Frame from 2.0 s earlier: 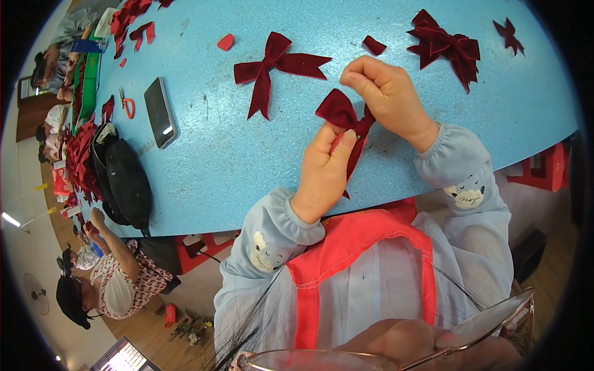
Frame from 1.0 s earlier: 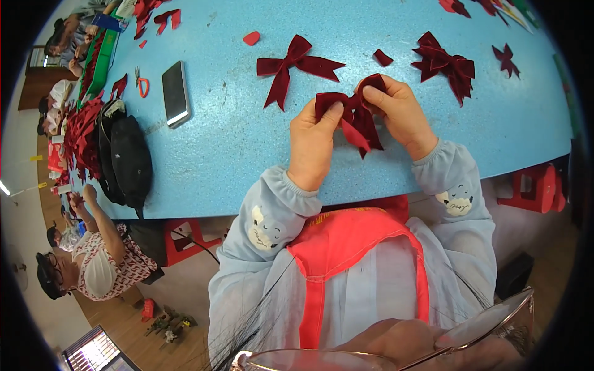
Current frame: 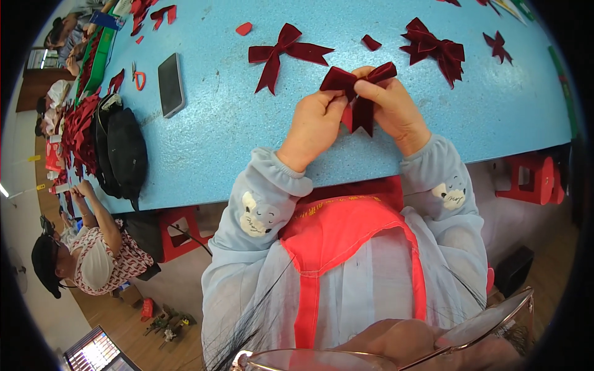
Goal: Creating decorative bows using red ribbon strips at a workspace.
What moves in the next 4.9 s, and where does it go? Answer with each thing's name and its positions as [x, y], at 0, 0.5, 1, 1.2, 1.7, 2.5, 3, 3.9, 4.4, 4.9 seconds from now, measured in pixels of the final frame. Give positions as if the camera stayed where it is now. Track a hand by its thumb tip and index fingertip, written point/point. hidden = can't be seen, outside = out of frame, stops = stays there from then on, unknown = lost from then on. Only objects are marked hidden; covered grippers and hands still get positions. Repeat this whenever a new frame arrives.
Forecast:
dark red velvet ribbon bow: [357, 90] [364, 97] [365, 93] [354, 97] [347, 94] [339, 104] [340, 108] [342, 104] [343, 107] [339, 99]
left hand: [347, 100]/[349, 102] [349, 106]/[351, 104] [350, 112]/[351, 105] [353, 101]/[353, 94] [351, 96]/[352, 91] [341, 103]/[345, 102] [348, 112]/[352, 108] [341, 106]/[348, 106] [344, 109]/[352, 109] [340, 99]/[345, 92]
right hand: [362, 80]/[355, 76] [357, 87]/[351, 78] [363, 67]/[358, 65] [354, 74]/[347, 69] [362, 91]/[355, 82] [358, 103]/[354, 95] [361, 108]/[362, 99] [360, 95]/[358, 91] [364, 86]/[363, 87] [359, 92]/[360, 90]

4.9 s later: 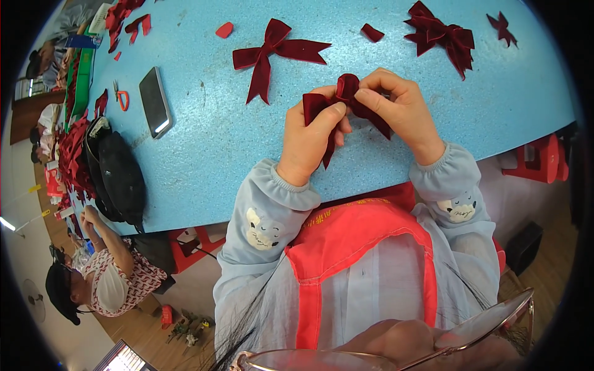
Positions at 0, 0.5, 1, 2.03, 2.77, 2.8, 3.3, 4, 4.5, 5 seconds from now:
dark red velvet ribbon bow: [341, 102] [351, 101] [353, 105] [352, 96] [351, 109] [354, 112] [354, 119] [342, 115] [338, 113] [346, 124]
left hand: [342, 104]/[346, 94] [357, 105]/[358, 97] [356, 109]/[356, 110] [347, 93]/[351, 91] [351, 111]/[352, 106] [353, 113]/[353, 108] [350, 116]/[350, 119] [339, 111]/[341, 113] [337, 109]/[339, 111] [342, 124]/[343, 125]
right hand: [362, 93]/[363, 89] [369, 89]/[372, 89] [371, 86]/[367, 82] [377, 86]/[367, 68] [372, 96]/[369, 92] [374, 101]/[373, 97] [367, 108]/[374, 104] [359, 114]/[359, 108] [352, 119]/[359, 107] [368, 125]/[376, 113]

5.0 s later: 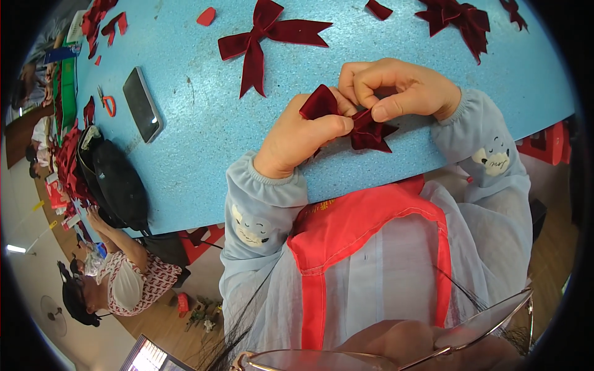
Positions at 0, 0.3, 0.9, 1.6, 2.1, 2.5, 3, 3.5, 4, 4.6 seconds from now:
dark red velvet ribbon bow: [355, 121] [330, 83] [345, 78] [352, 72] [356, 78] [354, 74] [358, 63] [336, 65] [339, 64] [352, 74]
left hand: [350, 120]/[351, 119] [336, 86]/[339, 78] [349, 94]/[352, 83] [355, 76]/[355, 63] [361, 77]/[362, 72] [357, 82]/[358, 72] [327, 55]/[341, 52] [339, 60]/[344, 49] [340, 63]/[345, 52] [346, 68]/[337, 60]
right hand: [381, 125]/[388, 108] [367, 79]/[360, 76] [368, 53]/[366, 60] [370, 54]/[364, 54] [376, 51]/[371, 54] [365, 52]/[360, 48] [373, 39]/[367, 33] [379, 46]/[368, 23] [373, 47]/[364, 32] [366, 56]/[359, 43]

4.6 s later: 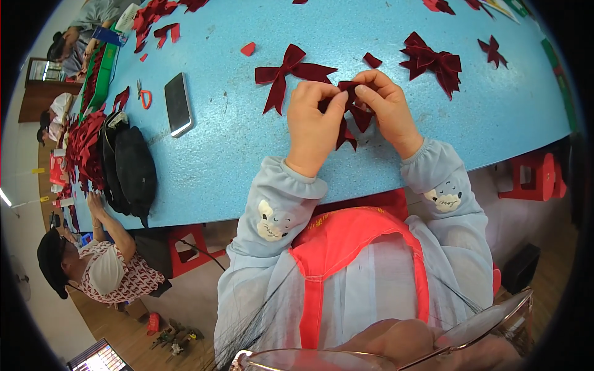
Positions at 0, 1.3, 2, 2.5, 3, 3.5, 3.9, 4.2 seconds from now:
dark red velvet ribbon bow: [348, 102] [344, 102] [344, 110] [346, 113] [361, 95] [354, 98] stops
left hand: [344, 97]/[338, 91] [338, 93]/[335, 91] [330, 92]/[332, 91] [340, 99]/[342, 95] [346, 108]/[353, 102] [362, 95]/[365, 99] [352, 95]/[360, 103] [357, 96]/[362, 102]
right hand: [359, 90]/[354, 81] [350, 101]/[351, 101] [354, 96]/[349, 104] [357, 102]/[345, 92] [376, 79]/[372, 71] [372, 79]/[370, 72] [372, 82]/[373, 71] [366, 83]/[361, 77]

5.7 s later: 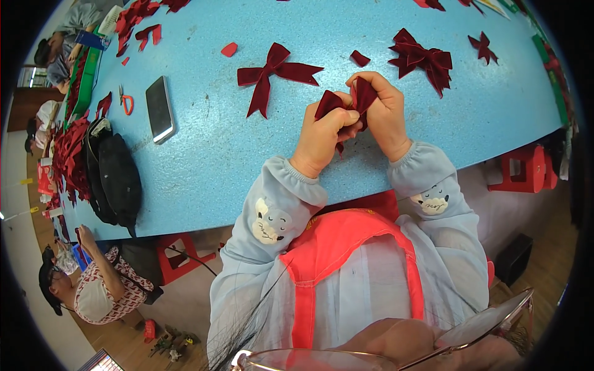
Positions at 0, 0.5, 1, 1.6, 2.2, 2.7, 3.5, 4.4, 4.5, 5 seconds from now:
dark red velvet ribbon bow: [351, 109] [346, 89] [342, 106] [344, 93] [345, 93] [352, 95] [330, 116] [289, 123] [289, 123] [296, 127]
left hand: [351, 111]/[356, 108] [317, 88]/[330, 85] [343, 95]/[342, 93] [330, 97]/[327, 92] [336, 101]/[330, 97] [346, 118]/[341, 118] [323, 107]/[322, 107] [283, 142]/[271, 132] [287, 160]/[275, 151] [293, 168]/[288, 158]
right hand: [361, 89]/[352, 83] [365, 72]/[356, 69] [355, 95]/[346, 95] [367, 80]/[358, 72] [348, 93]/[343, 82] [352, 90]/[352, 85] [334, 108]/[327, 106] [359, 123]/[356, 115] [363, 126]/[358, 120] [290, 114]/[286, 107]

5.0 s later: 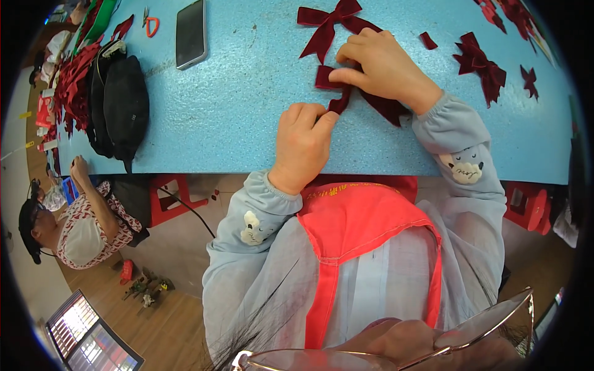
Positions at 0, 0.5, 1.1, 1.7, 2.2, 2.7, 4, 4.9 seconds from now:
dark red velvet ribbon bow: [354, 82] [356, 79] [351, 84] [351, 85] [359, 89] [360, 94] [362, 99] [363, 101]
left hand: [336, 124]/[336, 111] [330, 103]/[324, 103] [327, 112]/[323, 113] [327, 118]/[325, 119] [350, 97]/[350, 81] [352, 104]/[352, 89] [355, 103]/[355, 99] [357, 104]/[358, 100]
right hand: [348, 67]/[346, 58] [347, 63]/[352, 55] [364, 55]/[361, 46] [385, 77]/[375, 60] [383, 86]/[374, 77] [383, 90]/[378, 81] [374, 95]/[375, 93] [374, 101]/[373, 95]

